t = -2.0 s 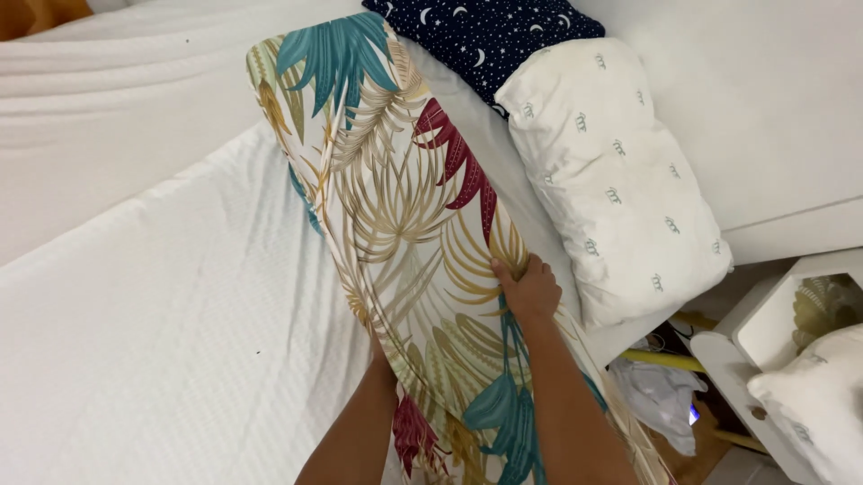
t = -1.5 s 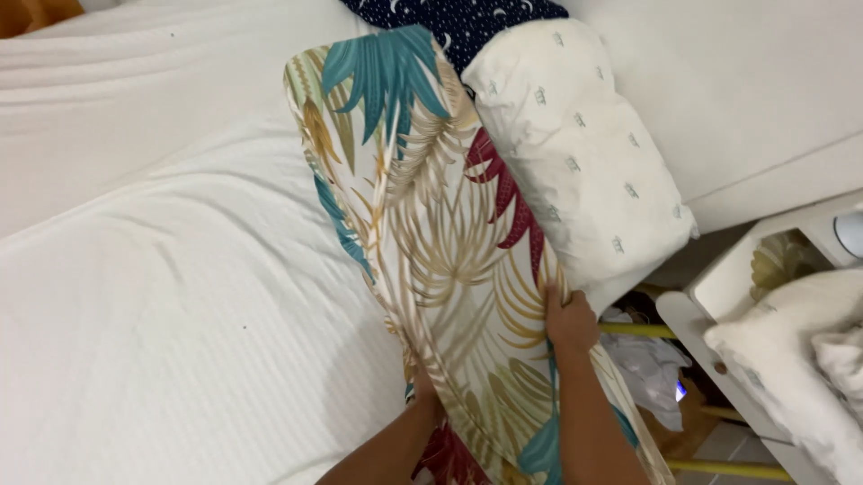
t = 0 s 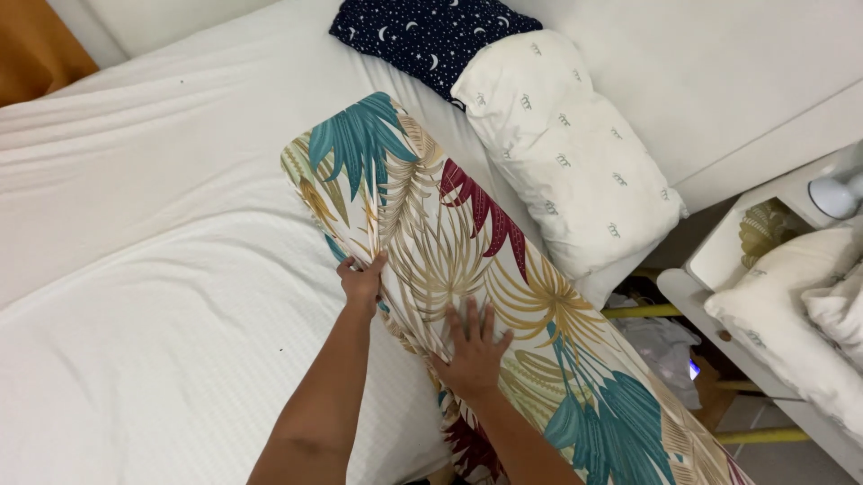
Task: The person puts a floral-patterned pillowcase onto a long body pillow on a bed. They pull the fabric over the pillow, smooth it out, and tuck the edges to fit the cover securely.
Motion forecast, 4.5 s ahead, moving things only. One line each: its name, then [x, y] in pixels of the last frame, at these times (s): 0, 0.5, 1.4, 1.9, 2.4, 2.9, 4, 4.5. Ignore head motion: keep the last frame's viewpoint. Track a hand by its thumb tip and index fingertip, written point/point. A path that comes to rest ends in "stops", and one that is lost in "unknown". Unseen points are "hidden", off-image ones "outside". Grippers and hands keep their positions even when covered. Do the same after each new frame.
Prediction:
floral-patterned cover: [479, 296] [482, 295] [489, 345] [552, 435] outside outside outside outside
left hand: [385, 254]/[356, 262] [358, 214]/[308, 222] [415, 209]/[391, 184] outside/[566, 480] outside outside outside [493, 478]/[479, 464]
right hand: [432, 355]/[451, 304] [467, 391]/[499, 345] [478, 330]/[501, 270] [694, 305]/[658, 293] [750, 330]/[708, 314] [645, 476]/[644, 451] outside outside

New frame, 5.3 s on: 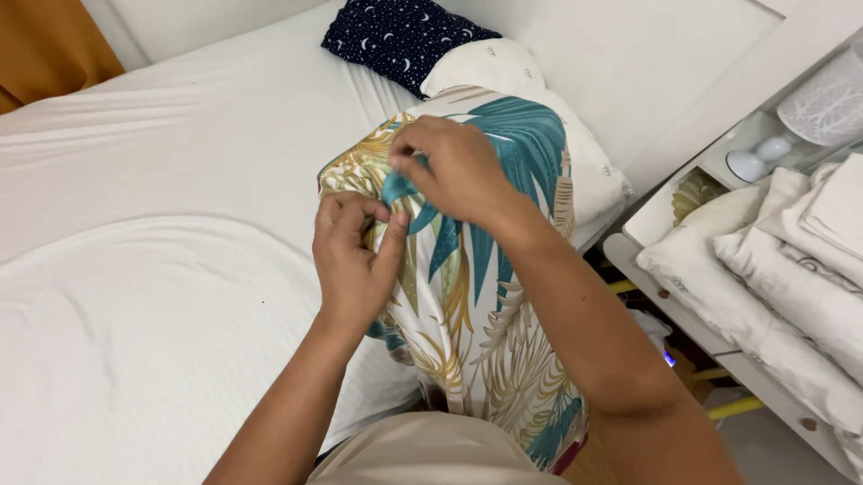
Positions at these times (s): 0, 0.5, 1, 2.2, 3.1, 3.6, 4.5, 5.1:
floral-patterned cover: [465, 269] [450, 273] [450, 270] [446, 272] [473, 250] [472, 245] [467, 228] [453, 236]
left hand: [404, 216]/[385, 217] [260, 159]/[272, 171] [341, 224]/[328, 223] [320, 217]/[317, 224] [440, 103]/[428, 110] [448, 127]/[433, 137] [438, 124]/[429, 132] [366, 180]/[350, 195]
right hand: [395, 160]/[401, 156] [385, 191]/[381, 172] [413, 163]/[422, 163] [405, 179]/[410, 174] [497, 113]/[499, 114] [435, 164]/[445, 140] [403, 183]/[424, 147] [413, 192]/[429, 167]

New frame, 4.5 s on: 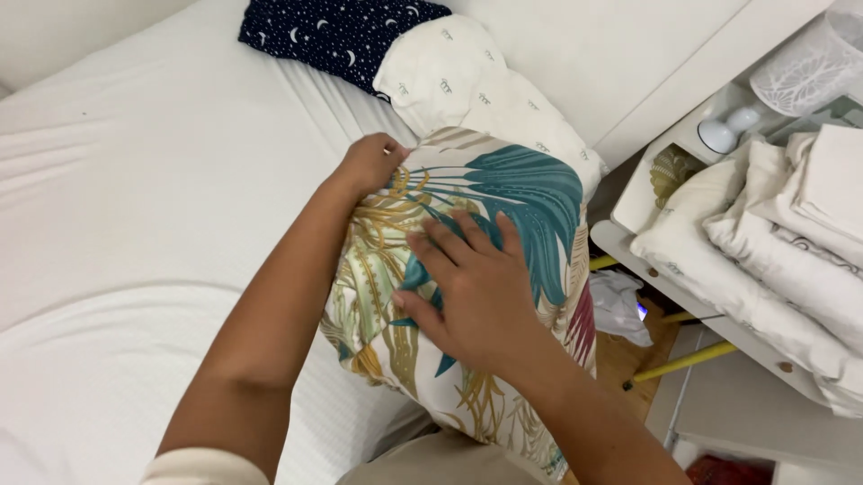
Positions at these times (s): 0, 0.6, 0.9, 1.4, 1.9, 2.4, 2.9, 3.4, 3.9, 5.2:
floral-patterned cover: [465, 290] [458, 318] [446, 319] [463, 316] [481, 322] [472, 332] [447, 308] [459, 308] [498, 312] [514, 306]
left hand: [404, 150]/[393, 156] [337, 249]/[319, 264] [288, 215]/[309, 221] [383, 206]/[388, 196] [357, 253]/[355, 220] [303, 263]/[332, 247] [394, 383]/[365, 345] [320, 338]/[327, 326] [424, 361]/[424, 319] [519, 414]/[506, 386]
right hand: [399, 295]/[415, 237] [413, 305]/[426, 263] [416, 326]/[413, 283] [407, 311]/[415, 267] [360, 423]/[382, 364] [458, 336]/[496, 267] [448, 306]/[486, 238] [372, 367]/[383, 287] [459, 341]/[494, 308] [604, 212]/[607, 194]

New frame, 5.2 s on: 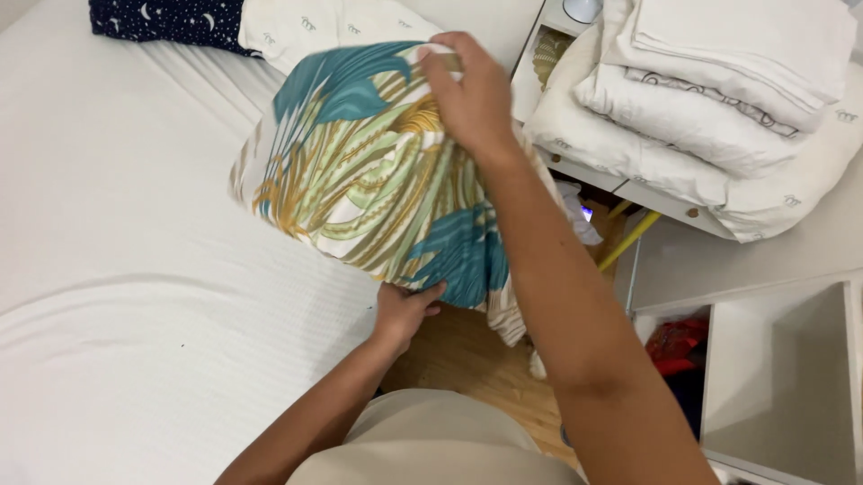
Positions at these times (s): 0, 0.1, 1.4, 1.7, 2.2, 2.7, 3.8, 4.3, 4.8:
floral-patterned cover: [398, 182] [395, 193] [426, 202] [432, 194] [445, 193] [453, 179] [433, 170] [438, 173] [438, 139]
long teal body pillow: hidden [363, 281] [369, 283] [380, 266] [368, 246] [389, 231] [391, 234] [398, 232] [413, 218]
left hand: [442, 285]/[429, 268] [434, 274]/[423, 265] [442, 243]/[444, 242] [469, 247]/[461, 244] [464, 216]/[467, 187] [469, 194]/[470, 169] [454, 253]/[432, 232] [468, 271]/[446, 251] [410, 182]/[352, 166]
right hand: [426, 54]/[435, 44] [394, 99]/[411, 73] [464, 256]/[452, 230] [480, 267]/[484, 248] [443, 306]/[443, 295] [447, 278]/[455, 255] [467, 266]/[474, 250] [477, 289]/[487, 274] [473, 214]/[479, 203]

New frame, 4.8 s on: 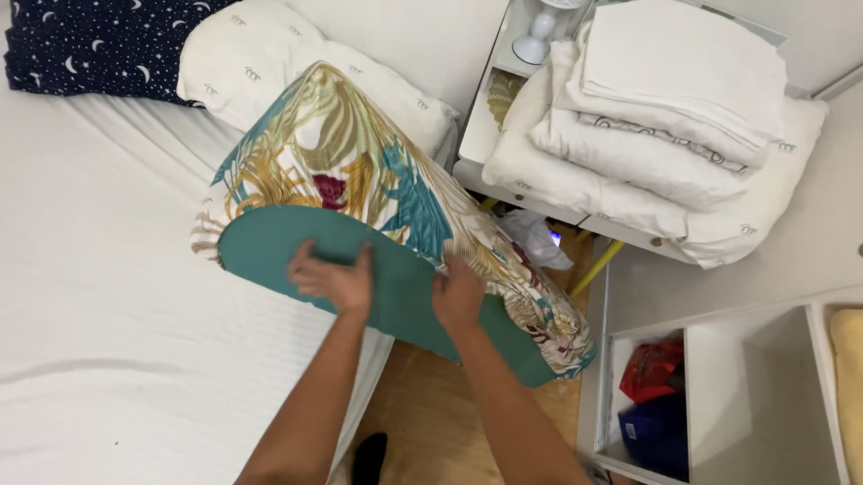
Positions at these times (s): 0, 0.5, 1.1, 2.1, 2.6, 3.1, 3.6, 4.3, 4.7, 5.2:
floral-patterned cover: [398, 202] [408, 187] [622, 97] [669, 298] [648, 293] [632, 291] [612, 288] [558, 279] [548, 274] [545, 284]
long teal body pillow: [378, 286] [384, 277] [565, 265] [632, 278] [648, 256] [632, 254] [622, 246] [586, 227] [581, 236] [585, 238]
left hand: [371, 249]/[307, 241] [322, 270]/[302, 261] [552, 225]/[529, 189] [616, 269]/[610, 247] [627, 307]/[626, 252] [509, 285]/[507, 277] [444, 346]/[439, 330] [526, 355]/[523, 338] [547, 316]/[539, 302] [560, 299]/[547, 304]
right hand: [440, 276]/[445, 264] [448, 244]/[466, 215] [660, 215]/[627, 235] [621, 275]/[658, 256] [593, 272]/[580, 286] [585, 272]/[576, 283] [595, 281]/[581, 290] [560, 282]/[563, 294] [559, 294]/[565, 301] [592, 314]/[605, 299]

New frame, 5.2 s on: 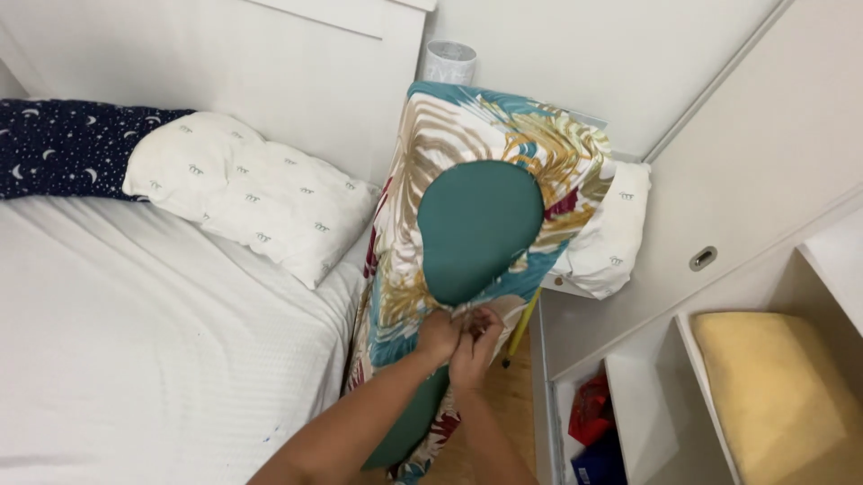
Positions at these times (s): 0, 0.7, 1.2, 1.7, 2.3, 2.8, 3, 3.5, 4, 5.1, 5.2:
floral-patterned cover: [438, 307] [449, 287] [434, 294] [403, 312] [253, 314] [80, 341] [116, 362] [134, 358] [165, 358] stops
long teal body pillow: [465, 263] [461, 239] [440, 237] [391, 248] [183, 210] outside [27, 302] [109, 334] [113, 353] [150, 351] [154, 356]
left hand: [461, 323]/[453, 331] [479, 276]/[469, 292] [464, 267]/[470, 282] [430, 264]/[437, 289] [264, 206]/[282, 219] [119, 261]/[102, 260] [137, 299]/[65, 319] [172, 368]/[170, 339] [198, 381]/[207, 354] [221, 368]/[242, 333] [229, 378]/[247, 342]
right hand: [470, 322]/[479, 308] [430, 353]/[457, 341] [462, 344]/[460, 332] [450, 396]/[453, 396] [349, 332]/[345, 324] [158, 331]/[139, 320] [142, 345]/[121, 335] [176, 362]/[178, 347] [190, 392]/[200, 373] [282, 358]/[286, 338] [279, 368]/[282, 349]

